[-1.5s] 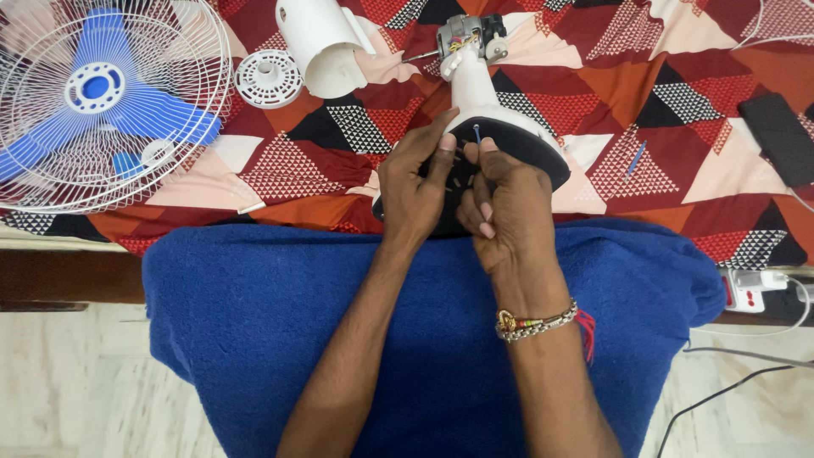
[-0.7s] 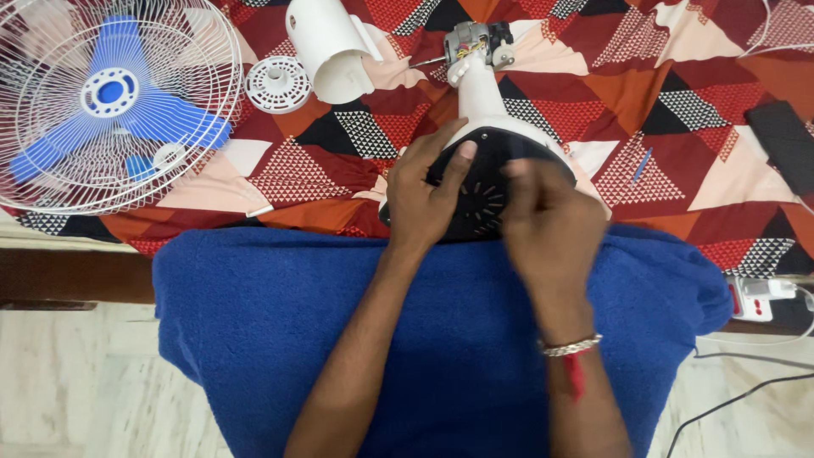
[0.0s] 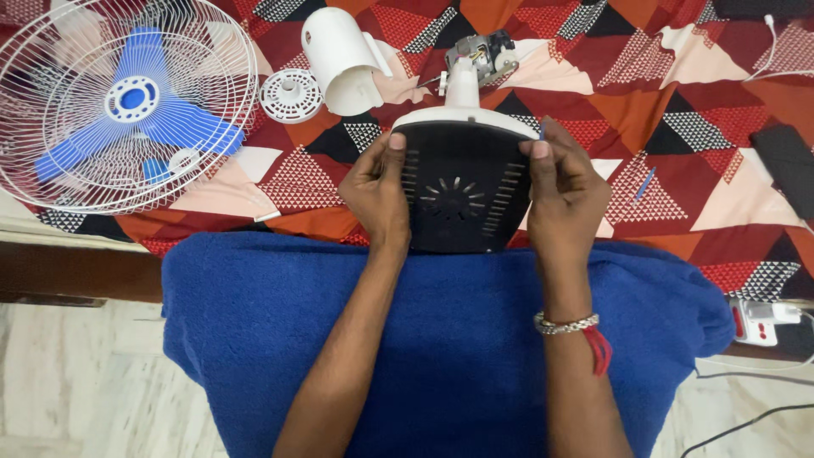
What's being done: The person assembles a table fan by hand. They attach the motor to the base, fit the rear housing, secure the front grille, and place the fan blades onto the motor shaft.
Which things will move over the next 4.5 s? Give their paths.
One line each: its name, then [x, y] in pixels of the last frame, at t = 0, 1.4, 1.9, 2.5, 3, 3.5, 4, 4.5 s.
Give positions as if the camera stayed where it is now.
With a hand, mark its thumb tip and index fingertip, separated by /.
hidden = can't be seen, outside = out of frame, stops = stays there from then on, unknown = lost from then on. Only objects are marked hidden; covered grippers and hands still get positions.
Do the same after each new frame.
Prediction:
white fan stand with black base plate and motor: [466, 142] [451, 155] [448, 153] [445, 150] [465, 150] [471, 145] stops
small blue screwdriver with dark handle: [542, 135] hidden hidden hidden [583, 163] [514, 188] [516, 195] [526, 180]
left hand: [399, 138]/[395, 132] [410, 160]/[400, 127] [408, 158]/[397, 123] [408, 160]/[398, 123] [440, 157]/[423, 122] [460, 156]/[450, 124] [460, 160]/[456, 127] [464, 159]/[458, 127]
right hand: [539, 147]/[528, 145] [571, 170]/[582, 163] [572, 162]/[579, 162] [581, 149]/[588, 151] [533, 144]/[544, 136] [482, 162]/[489, 152] [483, 159]/[525, 154] [481, 153]/[515, 157]

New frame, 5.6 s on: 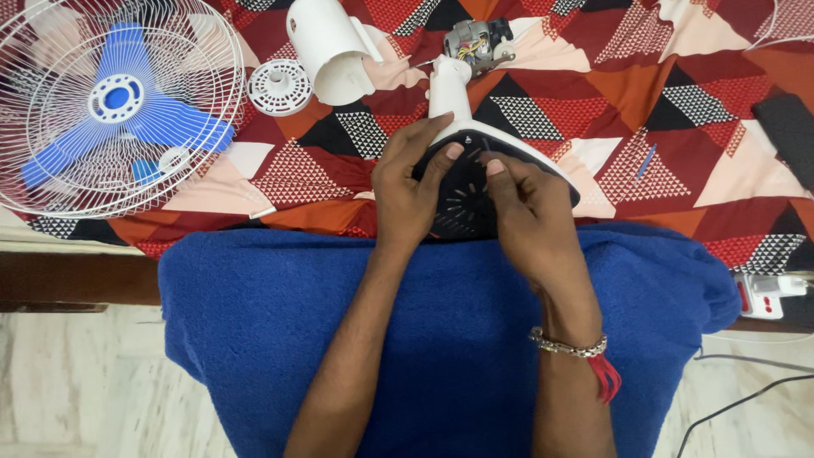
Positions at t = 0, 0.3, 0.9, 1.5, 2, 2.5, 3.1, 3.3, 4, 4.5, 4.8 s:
small blue screwdriver with dark handle: [490, 156] [473, 165] [468, 188] [472, 182] [467, 164] [470, 178] [473, 171] [476, 174] [479, 173] [476, 176] [477, 186]
left hand: [458, 148]/[447, 117] [457, 148]/[448, 119] [456, 147]/[448, 118] [460, 160]/[463, 164] [457, 153]/[465, 157] [464, 150]/[474, 157] [463, 152]/[472, 163] [470, 158]/[471, 168] stops
right hand: [492, 163]/[474, 163] [475, 168]/[470, 172] [469, 164]/[463, 170] [473, 163]/[487, 163] [457, 168]/[474, 164] [459, 198]/[468, 188] [475, 180]/[467, 190] [475, 184]/[476, 174] [475, 191]/[479, 160] [479, 180]/[473, 165] [465, 191]/[478, 166]

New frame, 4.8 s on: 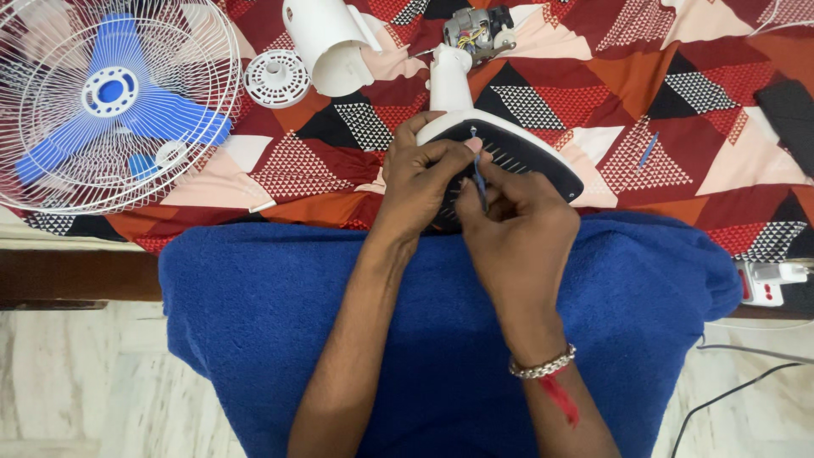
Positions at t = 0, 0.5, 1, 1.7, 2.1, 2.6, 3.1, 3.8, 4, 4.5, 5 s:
small blue screwdriver with dark handle: [481, 181] [483, 160] [487, 160] [487, 173] [484, 167] [481, 160] [482, 164] [480, 152] [480, 164] [486, 171] [486, 161]
right hand: [468, 185]/[482, 160] [474, 167]/[481, 146] [493, 169]/[498, 164] [477, 183]/[486, 162] [470, 185]/[479, 173] [478, 165]/[478, 181] [482, 175]/[483, 179] [481, 158]/[468, 179] [471, 171]/[475, 172] [478, 177]/[484, 162] [492, 167]/[485, 157]

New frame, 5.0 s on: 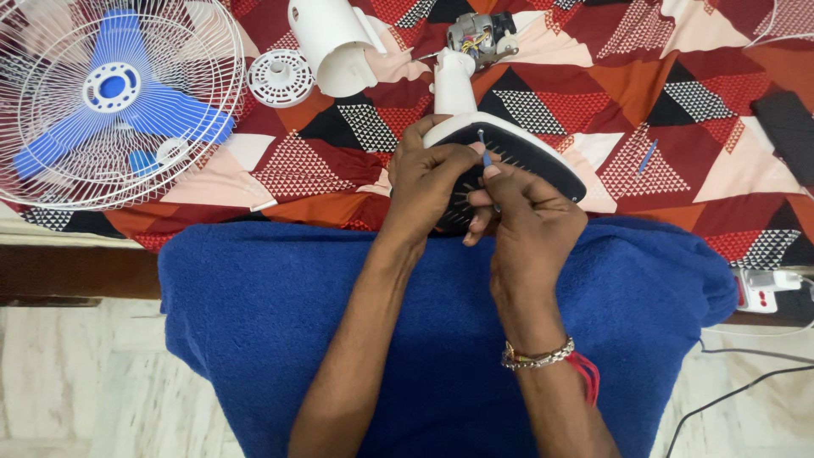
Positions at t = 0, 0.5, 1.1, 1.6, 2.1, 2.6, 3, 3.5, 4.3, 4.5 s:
small blue screwdriver with dark handle: [487, 162] [485, 175] [486, 167] [487, 165] [499, 156] [498, 160] [498, 152] [503, 153] stops
small silver screw: [481, 131] [479, 134] [480, 136] [483, 134] [493, 127] [496, 130] stops
left hand: [478, 150]/[479, 158] [480, 152]/[479, 154] [477, 151]/[481, 159] [478, 152]/[481, 157] [488, 168]/[480, 153] [490, 166]/[489, 147] [494, 162]/[496, 143] [481, 170]/[491, 144] [478, 155]/[463, 128] [479, 157]/[463, 133]
right hand: [493, 167]/[486, 158] [478, 184]/[488, 167] [472, 185]/[479, 179] [475, 180]/[481, 182] [501, 162]/[499, 156] [490, 165]/[497, 164] [497, 158]/[493, 156] [502, 160]/[507, 163] [500, 158]/[516, 162] [498, 161]/[512, 172]

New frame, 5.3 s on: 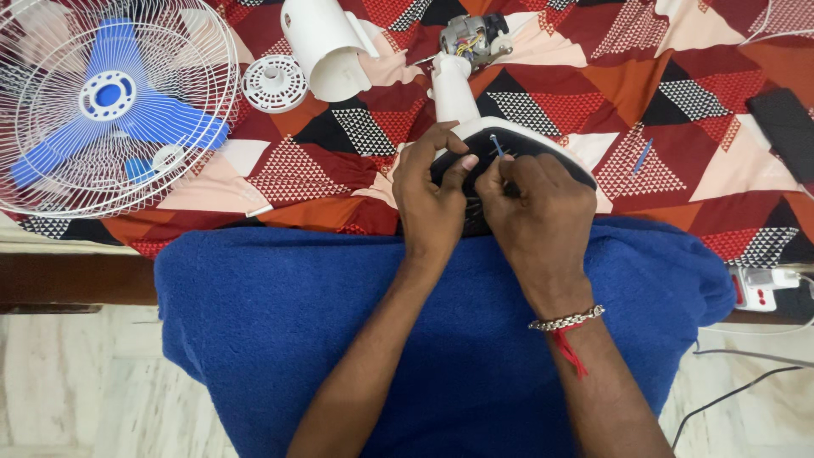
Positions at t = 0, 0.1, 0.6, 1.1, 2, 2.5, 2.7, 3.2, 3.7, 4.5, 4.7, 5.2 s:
small blue screwdriver with dark handle: [501, 155] [503, 155] [524, 149] [520, 147] [521, 150] [520, 150] [519, 152] [522, 158] [520, 149] [519, 153] [514, 152] [524, 170]
small silver screw: [492, 136] [496, 139] [519, 139] stops
left hand: [472, 162]/[457, 146] [477, 165]/[464, 149] [496, 164]/[489, 150] [490, 163]/[484, 150] stops
right hand: [491, 165]/[506, 172] [494, 168]/[507, 174] [513, 177]/[524, 149] [524, 183]/[522, 152] [522, 162]/[523, 149] [532, 156]/[522, 154] [529, 152]/[524, 150] [514, 164]/[521, 156] [510, 174]/[519, 151] [515, 164]/[519, 154] [511, 159]/[513, 151] [517, 162]/[531, 179]

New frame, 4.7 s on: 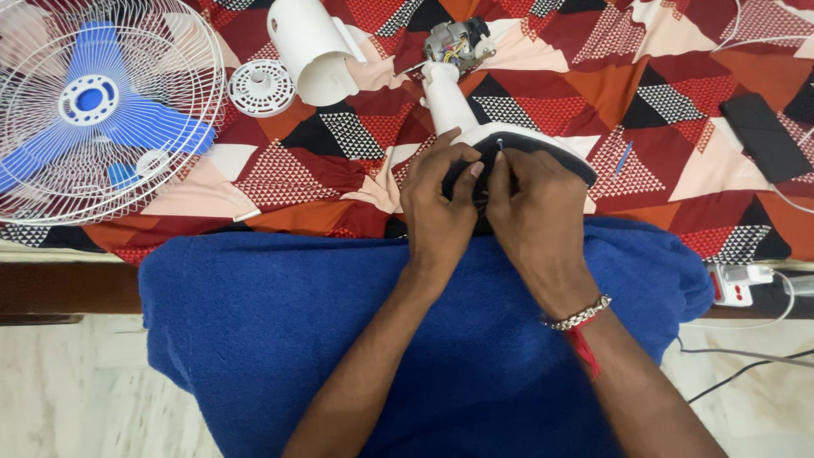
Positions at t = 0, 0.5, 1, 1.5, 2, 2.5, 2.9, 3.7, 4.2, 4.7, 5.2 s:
small blue screwdriver with dark handle: [502, 153] [511, 170] [509, 158] [511, 161] [505, 160] [516, 153] [507, 157] [508, 157] [521, 173] [511, 157] [509, 152]
right hand: [499, 159]/[501, 152] [505, 162]/[519, 179] [507, 159]/[519, 174] [505, 179]/[520, 182] [508, 165]/[506, 176] [512, 163]/[524, 172] [510, 160]/[510, 167] [518, 160]/[496, 167] [508, 160]/[523, 162] [499, 168]/[517, 170] [509, 156]/[515, 171]

